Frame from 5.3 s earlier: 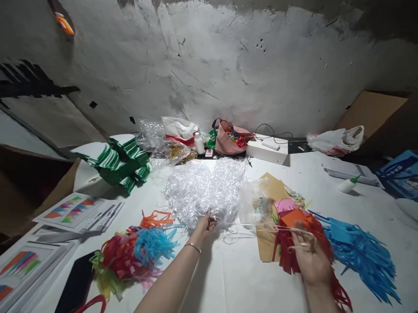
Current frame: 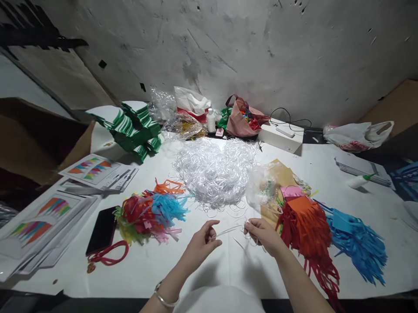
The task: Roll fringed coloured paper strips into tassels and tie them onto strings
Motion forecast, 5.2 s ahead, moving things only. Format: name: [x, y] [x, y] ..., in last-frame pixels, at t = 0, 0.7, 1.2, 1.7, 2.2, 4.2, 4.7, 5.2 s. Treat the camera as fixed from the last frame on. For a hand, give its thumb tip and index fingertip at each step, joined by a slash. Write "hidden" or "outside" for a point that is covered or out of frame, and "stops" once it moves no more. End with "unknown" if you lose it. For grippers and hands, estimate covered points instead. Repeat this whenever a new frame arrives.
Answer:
white string: [239, 231] [237, 233] [239, 233] [249, 233] [267, 229] [202, 254] [198, 248] [191, 235]
green paper tassel: hidden hidden hidden hidden hidden [163, 213] [161, 214] [130, 271]
left hand: [220, 239]/[220, 224] [212, 234]/[216, 233] [206, 234]/[210, 233] [194, 233]/[197, 232] [186, 249]/[188, 250] [153, 219]/[159, 216] [145, 223]/[152, 221] [137, 247]/[143, 249]
right hand: [244, 223]/[246, 234] [243, 226]/[244, 236] [245, 224]/[245, 235] [257, 219]/[257, 228] [283, 209]/[283, 212] [173, 251]/[177, 261] [165, 246]/[166, 255] [137, 262]/[133, 270]

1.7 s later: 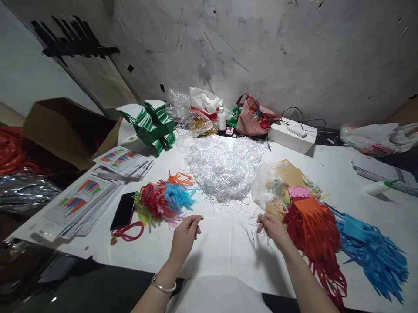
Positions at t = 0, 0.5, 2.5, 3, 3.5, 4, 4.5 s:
white string: [251, 226] [269, 223] [206, 240] [202, 233] [196, 218] [215, 218] [221, 220]
green paper tassel: hidden hidden [174, 201] [172, 201] [145, 243] [153, 276] [165, 274]
left hand: [199, 219]/[202, 219] [192, 232]/[193, 234] [165, 205]/[170, 203] [158, 207]/[164, 206] [151, 224]/[155, 227] [170, 240]/[175, 251] [178, 245]/[182, 248]
right hand: [260, 213]/[259, 222] [287, 206]/[287, 210] [181, 234]/[183, 244] [174, 228]/[174, 237] [150, 235]/[147, 242] [170, 236]/[171, 241] [178, 240]/[179, 242]

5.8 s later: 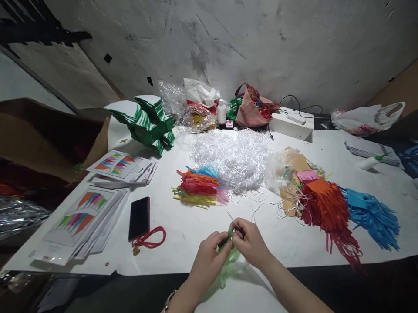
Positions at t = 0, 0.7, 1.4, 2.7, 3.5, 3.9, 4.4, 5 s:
white string: [264, 205] [265, 205] [264, 204] [263, 204] [260, 204] [228, 221] [247, 216] [251, 217]
green paper tassel: [229, 257] [231, 258] [230, 257] [223, 251] [228, 256] [281, 253] [290, 239] [290, 239]
yellow paper tassel: hidden hidden hidden hidden [198, 200] [198, 200] [196, 201] [177, 223]
left hand: [233, 242]/[236, 240] [230, 239]/[235, 235] [231, 241]/[234, 237] [223, 232]/[219, 231] [222, 225]/[223, 231] [198, 218]/[201, 223] [178, 198]/[179, 206] [161, 222]/[162, 223]
right hand: [236, 239]/[232, 238] [231, 234]/[229, 234] [237, 239]/[234, 238] [235, 236]/[234, 249] [230, 232]/[234, 241] [257, 225]/[251, 215] [213, 220]/[215, 231] [215, 219]/[215, 229]

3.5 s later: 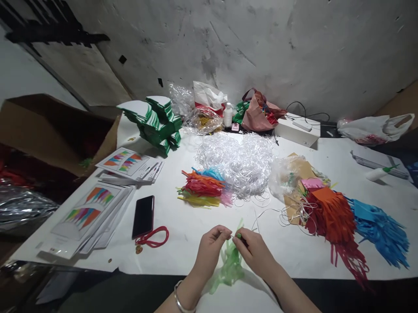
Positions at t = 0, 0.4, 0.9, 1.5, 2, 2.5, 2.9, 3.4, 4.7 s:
white string: [266, 210] [233, 225] [252, 221] [256, 223] [280, 232] [278, 230] [274, 230] [275, 230] [262, 222]
green paper tassel: [231, 261] [286, 261] [297, 249] stops
yellow paper tassel: [204, 201] [204, 201] [200, 203] [181, 223] [226, 258] [227, 255] [228, 251] [229, 247] [282, 247]
left hand: [228, 229]/[229, 235] [204, 221]/[206, 225] [183, 199]/[184, 207] [167, 222]/[168, 223] [225, 237]/[231, 245] [233, 235]/[234, 246] [234, 239]/[237, 247] [229, 232]/[232, 238] [212, 215]/[214, 222]
right hand: [236, 237]/[239, 246] [261, 231]/[256, 220] [218, 223]/[219, 235] [220, 223]/[220, 232] [228, 228]/[227, 233] [235, 229]/[232, 232] [234, 227]/[234, 229] [241, 227]/[238, 235] [230, 226]/[228, 217]

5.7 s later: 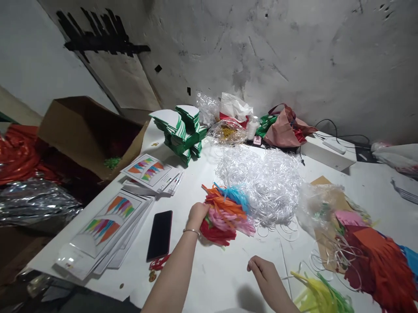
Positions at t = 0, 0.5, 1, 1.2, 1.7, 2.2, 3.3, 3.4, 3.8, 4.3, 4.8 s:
white string: [291, 277] [312, 277] [345, 296] [347, 296] [348, 297] [343, 295] [335, 291] [332, 289] [283, 286] [288, 261] [282, 271]
pink paper tassel: [222, 219] [232, 230] outside outside outside outside outside outside outside [297, 281] [297, 281]
left hand: [210, 203]/[207, 211] [232, 246]/[229, 248] [285, 293]/[286, 303] outside outside [299, 308]/outside [285, 296]/[281, 293] [288, 302]/[284, 296] [278, 278]/[275, 287] [236, 244]/[238, 248] [203, 228]/[199, 223]
right hand: [250, 260]/[250, 274] [269, 264]/[264, 267] [298, 289]/[284, 282] [300, 294]/[285, 286] [304, 301]/[290, 294] [297, 304]/[295, 300] [293, 293]/[294, 304] [291, 293]/[291, 299] [292, 288]/[295, 304] [254, 263]/[253, 276] [249, 263]/[251, 279]

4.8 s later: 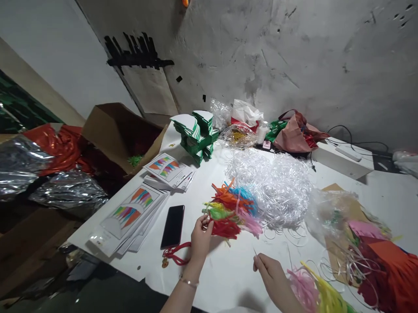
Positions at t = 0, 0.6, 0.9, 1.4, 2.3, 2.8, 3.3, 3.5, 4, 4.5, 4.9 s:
white string: [287, 268] [320, 274] [326, 278] [324, 275] [318, 276] [273, 268] [285, 282] [269, 254] [292, 253] [296, 245] [298, 248]
red paper tassel: [224, 229] [267, 290] [277, 305] [278, 304] [271, 275] [278, 294] [280, 292] [297, 288] [325, 283] stops
blue paper tassel: hidden [247, 196] [247, 196] [247, 196] [247, 196] [247, 196] [247, 196] [247, 196] [247, 196] [247, 196] [238, 179]
left hand: [213, 222]/[209, 217] [276, 293]/[275, 282] [290, 299]/[288, 304] [291, 302]/[289, 299] [288, 302]/[287, 302] [263, 263]/[260, 265] [284, 280]/[286, 289] [241, 241]/[240, 245] [253, 243]/[256, 251] [231, 178]/[230, 183] [218, 169]/[217, 171]
right hand: [255, 256]/[257, 273] [281, 280]/[278, 281] [292, 291]/[288, 291] [293, 286]/[293, 295] [286, 300]/[292, 304] [291, 289]/[290, 300] [291, 286]/[291, 298] [318, 280]/[319, 290] [260, 253]/[257, 251] [265, 251]/[261, 264] [266, 253]/[262, 267]

